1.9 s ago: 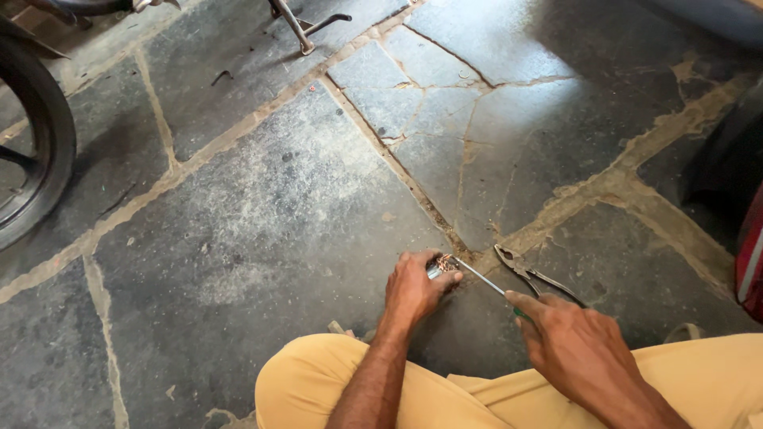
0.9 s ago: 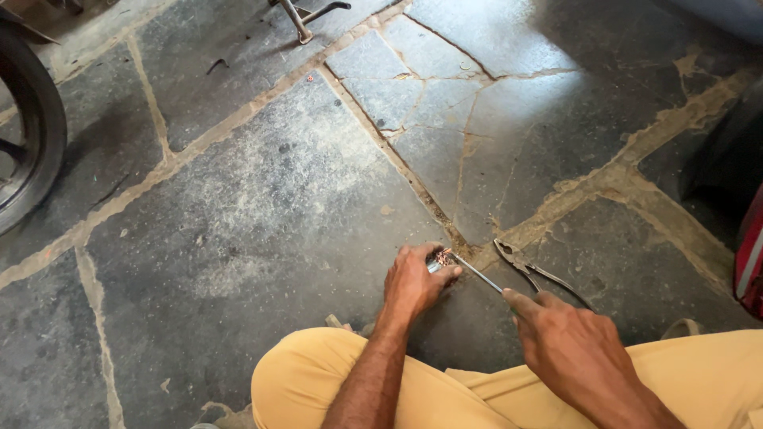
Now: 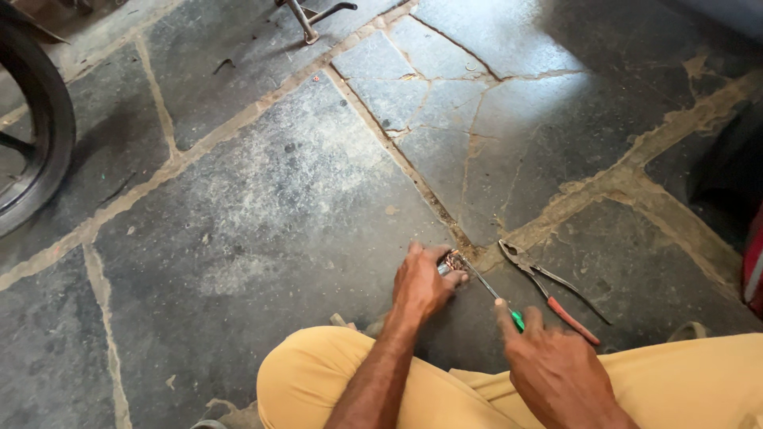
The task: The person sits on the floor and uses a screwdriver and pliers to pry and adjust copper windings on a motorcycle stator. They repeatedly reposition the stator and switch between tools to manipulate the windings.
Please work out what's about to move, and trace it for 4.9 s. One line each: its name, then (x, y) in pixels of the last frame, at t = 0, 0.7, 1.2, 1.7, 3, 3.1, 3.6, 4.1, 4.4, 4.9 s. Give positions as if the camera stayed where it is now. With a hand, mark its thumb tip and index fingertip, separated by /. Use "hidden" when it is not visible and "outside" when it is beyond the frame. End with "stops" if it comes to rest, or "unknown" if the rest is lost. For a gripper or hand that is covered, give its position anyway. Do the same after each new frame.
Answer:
copper-wound motor armature (stator): (449, 265) (444, 263) (446, 262) (438, 262) (437, 255) (439, 255) (440, 256) (443, 256) (442, 257) (439, 249)
green-handled screwdriver: (502, 304) (498, 304) (490, 302) (487, 289) (512, 254) (512, 261) (518, 279) stops
left hand: (463, 275)/(448, 248) (462, 274)/(446, 248) (461, 271)/(446, 249) (456, 275)/(435, 245) (446, 266)/(440, 244) (447, 268)/(444, 240) (442, 241)/(440, 184) (445, 242)/(434, 177) (448, 243)/(434, 175) (454, 242)/(391, 184)
right hand: (529, 347)/(508, 299) (525, 349)/(501, 301) (512, 350)/(494, 303) (508, 324)/(491, 284) (524, 275)/(534, 255) (524, 282)/(534, 261) (529, 298)/(543, 281) (531, 298)/(544, 280) (534, 303)/(542, 283) (535, 302)/(546, 288)

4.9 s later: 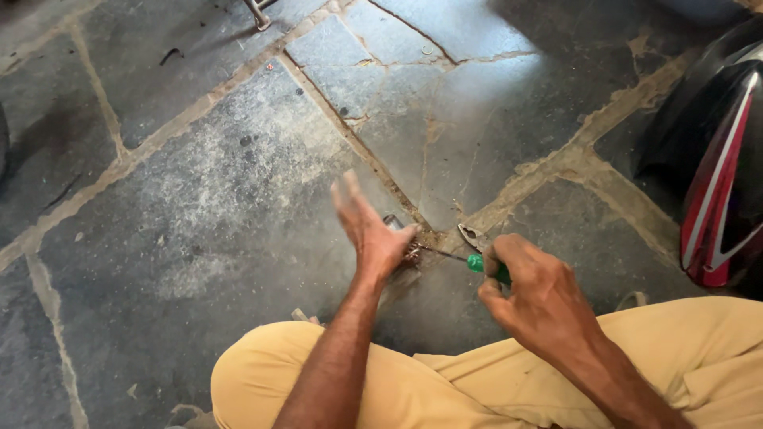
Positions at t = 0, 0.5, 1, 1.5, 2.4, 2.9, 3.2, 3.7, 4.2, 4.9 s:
copper-wound motor armature (stator): (401, 237) (401, 237) (393, 234) (395, 234) (398, 230) (396, 217) (404, 212) (402, 213) (399, 215) (398, 236)
green-handled screwdriver: (471, 262) (466, 278) (462, 291) (460, 285) (454, 286) (452, 272) (458, 276) (453, 280) (458, 279) (479, 299)
left hand: (416, 229)/(348, 174) (415, 235)/(383, 214) (403, 215)/(392, 215) (405, 209)/(389, 214) (408, 208)/(394, 214) (403, 210)/(396, 216) (410, 209)/(400, 211) (408, 208)/(399, 214) (406, 208)/(400, 216) (398, 206)/(392, 213)
right hand: (487, 285)/(497, 270) (484, 298)/(473, 268) (481, 325)/(468, 287) (476, 315)/(465, 279) (465, 312)/(461, 281) (472, 289)/(463, 274) (473, 290)/(469, 271) (476, 298)/(467, 274) (462, 286)/(467, 271) (489, 317)/(483, 286)

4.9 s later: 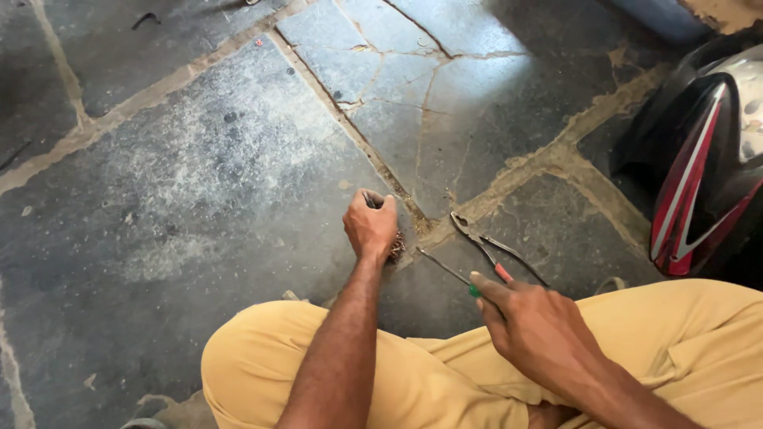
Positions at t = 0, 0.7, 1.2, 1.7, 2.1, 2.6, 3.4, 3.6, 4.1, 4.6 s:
copper-wound motor armature (stator): (385, 226) (388, 220) (390, 217) (393, 206) (388, 219) (384, 211) (389, 212) stops
green-handled screwdriver: (470, 286) (461, 283) (461, 282) (449, 280) (449, 276) (453, 272) (462, 309) stops
right hand: (479, 303)/(473, 273) (472, 299)/(463, 269) (472, 297)/(466, 268) (463, 295)/(457, 278) (462, 290)/(461, 284) (473, 288)/(465, 272) (474, 340)/(465, 299) stops

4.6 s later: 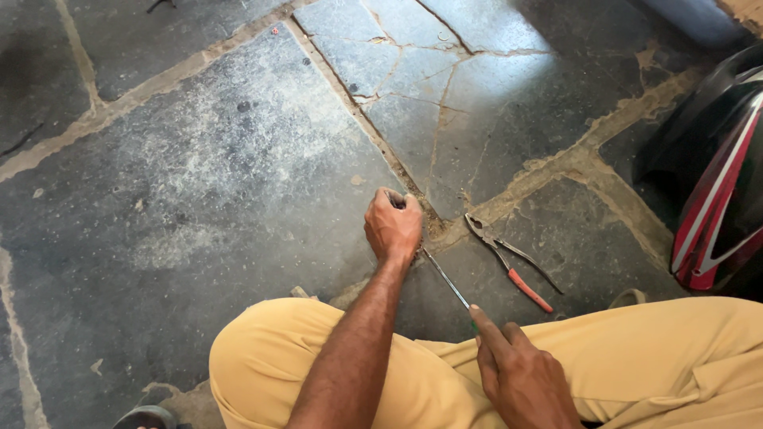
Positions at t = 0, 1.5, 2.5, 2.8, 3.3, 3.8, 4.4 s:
copper-wound motor armature (stator): (403, 213) (397, 207) (398, 214) (396, 221) (373, 236) (361, 251) (402, 202)
green-handled screwdriver: (470, 311) (462, 285) (455, 279) (493, 272) (479, 235) (455, 243) (458, 234)
left hand: (405, 197)/(398, 204) (400, 194)/(393, 200) (399, 195)/(391, 201) (400, 188)/(388, 198) (381, 216)/(357, 198) (346, 265)/(365, 234) (416, 176)/(412, 183)
right hand: (479, 347)/(474, 305) (474, 297)/(461, 277) (469, 297)/(462, 280) (497, 270)/(482, 249) (481, 256)/(479, 232) (464, 268)/(457, 242) (463, 258)/(457, 228)

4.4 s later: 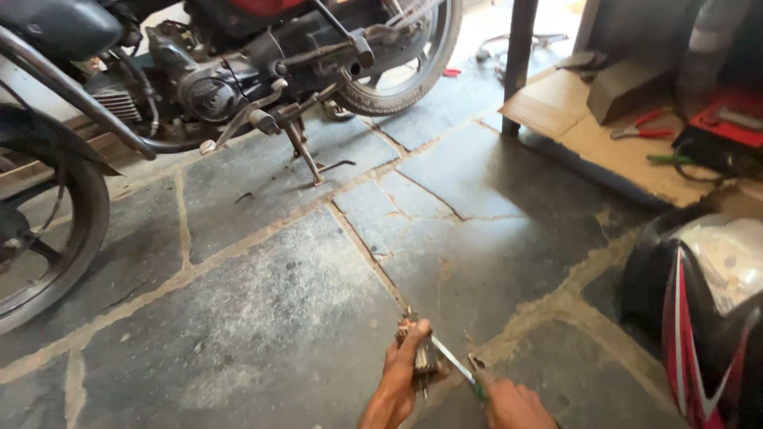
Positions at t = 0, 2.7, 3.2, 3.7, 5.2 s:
copper-wound motor armature (stator): (416, 349) (415, 328) (411, 326) (405, 336) (429, 342)
green-handled screwdriver: (473, 381) (462, 409) stops
red-handled pliers: (482, 368) hidden hidden (511, 374) (471, 395)
left hand: (426, 326)/(425, 332) (450, 335)/(422, 309) (447, 334)/(420, 306) (422, 349)/(417, 315) (439, 336)/(430, 312)

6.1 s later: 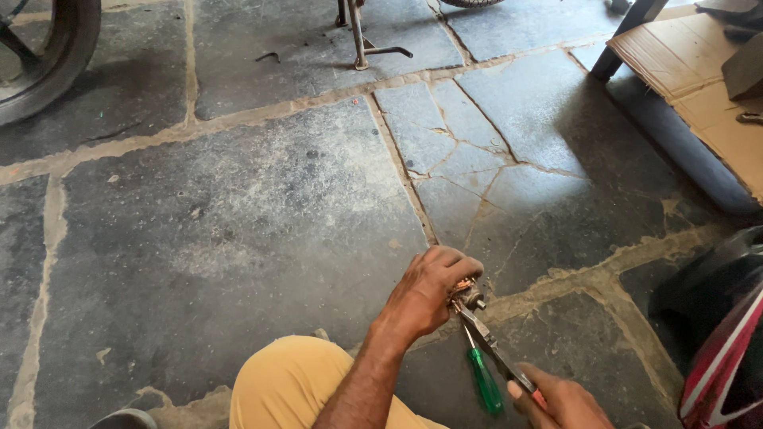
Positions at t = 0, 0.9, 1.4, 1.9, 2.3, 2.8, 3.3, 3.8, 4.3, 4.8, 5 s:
copper-wound motor armature (stator): (461, 290) (464, 285) (456, 266) (471, 287) (481, 298) (482, 302) (485, 305) (482, 315) (480, 316) stops
red-handled pliers: (500, 354) (489, 362) (510, 339) (547, 327) (543, 326) (551, 332) (551, 335) (546, 336) (546, 333) (583, 312) (592, 314)
left hand: (456, 297)/(479, 271) (480, 302)/(485, 264) (484, 294)/(469, 247) (491, 314)/(480, 281) (493, 331)/(490, 293) (489, 335)/(489, 295) (488, 338)/(487, 299) (493, 343)/(495, 322) (492, 340)/(489, 329) (491, 331)/(490, 322) (488, 332)/(491, 322)
right hand: (511, 381)/(512, 378) (499, 391)/(487, 403) (508, 365)/(501, 349) (550, 353)/(564, 304) (550, 358)/(557, 309) (559, 364)/(560, 314) (568, 372)/(563, 323) (567, 366)/(560, 316) (574, 357)/(560, 311) (571, 335)/(568, 315) (578, 334)/(573, 310)

